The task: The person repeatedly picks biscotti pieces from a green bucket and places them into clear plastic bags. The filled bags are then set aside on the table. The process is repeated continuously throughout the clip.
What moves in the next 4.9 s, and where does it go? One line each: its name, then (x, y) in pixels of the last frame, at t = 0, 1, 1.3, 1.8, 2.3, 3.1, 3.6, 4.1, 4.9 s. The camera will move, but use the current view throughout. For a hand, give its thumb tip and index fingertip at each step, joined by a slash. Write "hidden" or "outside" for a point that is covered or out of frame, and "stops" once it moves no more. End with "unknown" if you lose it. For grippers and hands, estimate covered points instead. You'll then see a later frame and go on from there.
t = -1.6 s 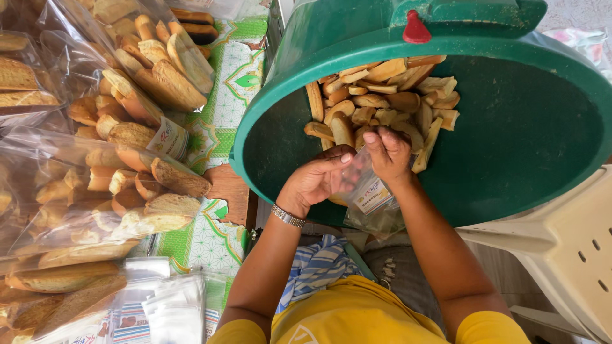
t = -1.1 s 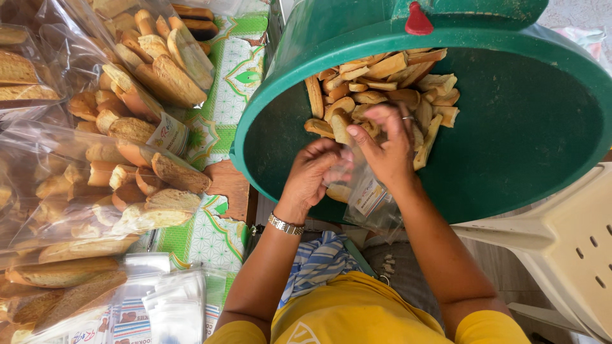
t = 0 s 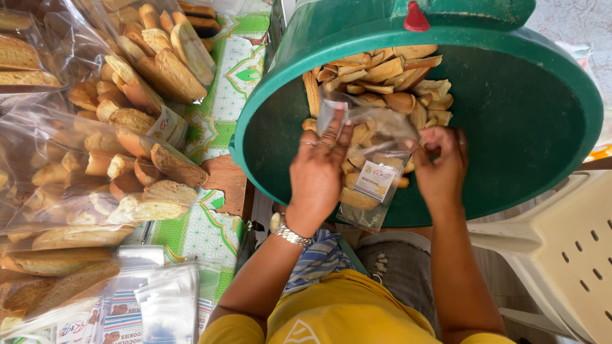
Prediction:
clear labeled plastic bag: (365, 124) (386, 210) (385, 214) (382, 218) (387, 219) (384, 223) (381, 229) (392, 234) (365, 198)
left hand: (334, 154)/(353, 125) (335, 146)/(345, 151) (332, 149)/(341, 152) (325, 163)/(340, 157) (329, 154)/(337, 154) (332, 156)/(339, 156) (336, 162)/(340, 160) (336, 232)/(350, 159) (297, 178)/(313, 150)
right hand: (410, 145)/(423, 138) (343, 206)/(330, 198) (330, 229)/(320, 216) (351, 210)/(341, 186) (351, 202)/(335, 177) (333, 219)/(325, 207) (332, 228)/(324, 218) (357, 211)/(339, 196) (417, 189)/(380, 185)

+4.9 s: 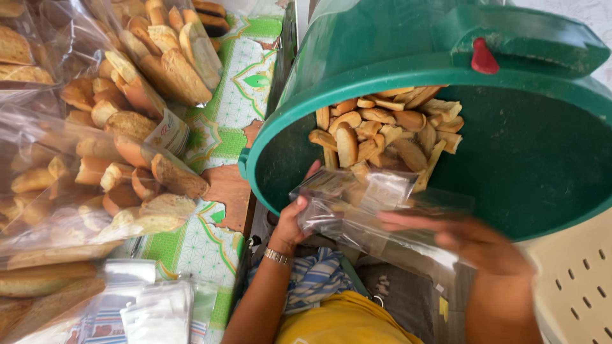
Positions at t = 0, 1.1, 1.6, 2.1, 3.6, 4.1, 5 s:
clear labeled plastic bag: (378, 225) (321, 205) (308, 219) (321, 214) (330, 224) stops
long biscotti piece: hidden hidden hidden (447, 99) (316, 232) stops
left hand: (306, 200)/(320, 163) (267, 204)/(283, 179) (231, 238)/(258, 212) (231, 246)/(257, 222) (250, 249)/(259, 216) stops
right hand: (445, 230)/(400, 217) (382, 55)/(387, 51) (376, 80)/(382, 69) (426, 116)/(440, 100) (396, 114)/(405, 113) (379, 116)/(394, 106) (369, 89)/(370, 80)

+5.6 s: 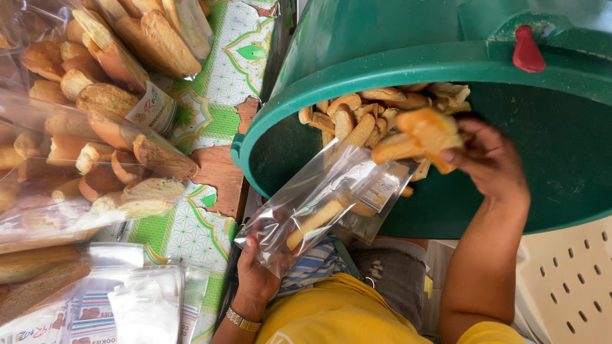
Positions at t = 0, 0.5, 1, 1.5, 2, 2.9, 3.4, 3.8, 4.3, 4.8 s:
clear labeled plastic bag: (320, 205) (317, 204) (322, 217) (328, 211) (347, 254) (358, 221) (343, 207) (339, 201) (328, 194) (349, 203)
long biscotti piece: (316, 223) (313, 218) (317, 224) (300, 221) hidden hidden hidden hidden hidden hidden
handful of golden biscotti: (421, 137) (420, 175) (377, 174) (353, 205) (325, 248) (336, 223) (329, 215) (314, 216) (313, 211) (320, 216)
handful of long biscotti: hidden hidden hidden hidden hidden hidden hidden (411, 97) (423, 137) (407, 191)
left hand: (247, 235)/(265, 210) (242, 229)/(274, 212) (251, 239)/(264, 208) (249, 241)/(258, 203) (248, 243)/(281, 210) (266, 217)/(290, 193) (261, 222)/(281, 194) (258, 227)/(273, 202) (261, 228)/(277, 203) (260, 237)/(272, 197)
right hand: (449, 154)/(455, 124) (436, 193)/(430, 164) (400, 186)/(395, 158) (379, 213)/(364, 179) (374, 92)/(384, 80) (375, 73)/(388, 58) (384, 80)/(393, 56) (405, 79)/(413, 56) (446, 140)/(442, 111) (431, 194)/(418, 166)

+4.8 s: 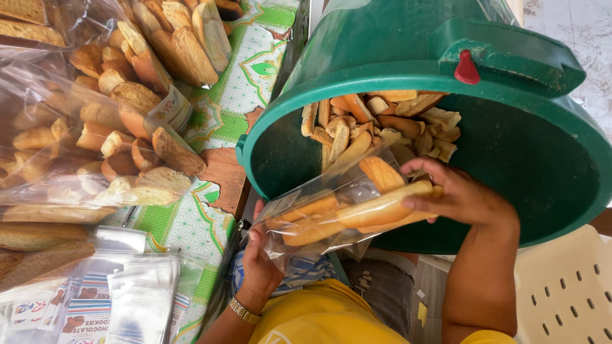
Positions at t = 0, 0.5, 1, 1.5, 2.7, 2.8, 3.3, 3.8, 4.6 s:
clear labeled plastic bag: (335, 208) (326, 237) (317, 243) (324, 244) (313, 204) (312, 208) (335, 221) (357, 217) (363, 211)
handful of golden biscotti: (308, 218) (293, 242) (284, 239) (288, 238) (284, 224) (287, 223) hidden hidden hidden
handful of long biscotti: (387, 201) (347, 256) (333, 241) (339, 242) (316, 217) (320, 216) hidden hidden hidden
pair of browned biscotti: hidden hidden hidden hidden (409, 141) (392, 167) (347, 225) (330, 219) (332, 217)
left hand: (250, 230)/(266, 199) (236, 238)/(267, 209) (222, 235)/(262, 207) (225, 230)/(265, 204) (234, 232)/(250, 205) (238, 234)/(253, 204) (245, 238)/(260, 183) (250, 208)/(283, 173) (261, 202)/(291, 165)
right hand: (407, 203)/(399, 179) (409, 221)/(391, 221) (327, 131)/(349, 113) (354, 88)/(366, 76) (456, 121)/(446, 107) (436, 144)/(419, 128) (383, 235)/(361, 206) (389, 249)/(376, 206) (375, 241)/(367, 213)

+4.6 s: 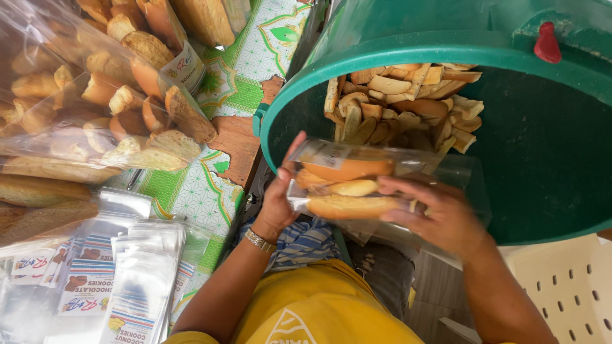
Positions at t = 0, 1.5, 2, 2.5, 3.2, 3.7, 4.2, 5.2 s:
clear labeled plastic bag: (382, 186) (384, 196) (370, 190) (363, 177) (393, 201) (398, 211) (395, 210) (402, 156)
pair of browned biscotti: (349, 191) (339, 203) (329, 191) (328, 187) (341, 212) (349, 210) (350, 213) (368, 183)
flat pale biscotti slice: hidden hidden (395, 211) (449, 179) (383, 195) (384, 176) (386, 178) hidden
left hand: (279, 170)/(307, 135) (273, 179)/(304, 137) (266, 167)/(299, 136) (260, 184)/(284, 130) (293, 209)/(314, 134) (310, 180)/(329, 140) (310, 177)/(332, 145) (309, 141)/(358, 150)
right hand: (391, 218)/(385, 189) (383, 207)/(376, 194) (410, 208)/(405, 173) (498, 197)/(500, 190) (422, 209)/(418, 191) (380, 222)/(381, 195) (372, 223)/(376, 193) (450, 197)/(441, 179)

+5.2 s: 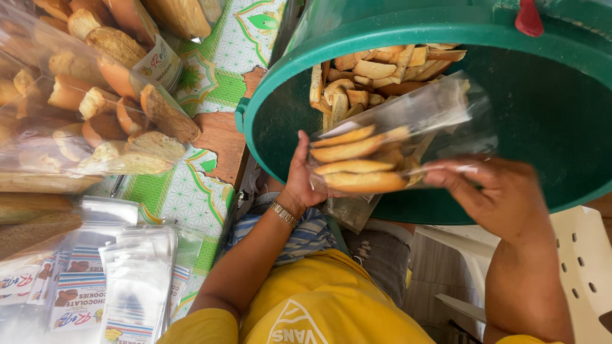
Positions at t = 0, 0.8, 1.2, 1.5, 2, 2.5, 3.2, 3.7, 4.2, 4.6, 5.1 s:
clear labeled plastic bag: (392, 143) (422, 177) (420, 180) (420, 178) (420, 178) (375, 130) (367, 119) (396, 161) (392, 132) (373, 127) (361, 123)
pair of browned biscotti: (359, 172) (371, 190) (373, 192) (372, 192) (375, 189) (342, 151) (335, 135) hidden hidden hidden hidden
golden biscotti slice: hidden hidden hidden hidden hidden hidden (432, 86) (365, 179) (349, 142) (322, 138) (320, 130)
left hand: (296, 133)/(346, 139) (331, 150)/(361, 158) (331, 149)/(359, 158) (333, 149)/(362, 161) (331, 144)/(363, 161) (290, 136)/(331, 131) (285, 122)/(326, 121) (311, 131)/(354, 144) (296, 134)/(346, 140) (287, 134)/(324, 129) (291, 134)/(322, 128)
right hand: (443, 183)/(432, 165) (402, 187)/(402, 163) (449, 178)/(440, 168) (420, 198)/(408, 175) (429, 206)/(414, 192) (463, 86)/(459, 82) (486, 78)/(492, 61) (410, 180)/(387, 160) (444, 125)/(434, 123) (487, 82)/(480, 74) (449, 92)/(464, 86)

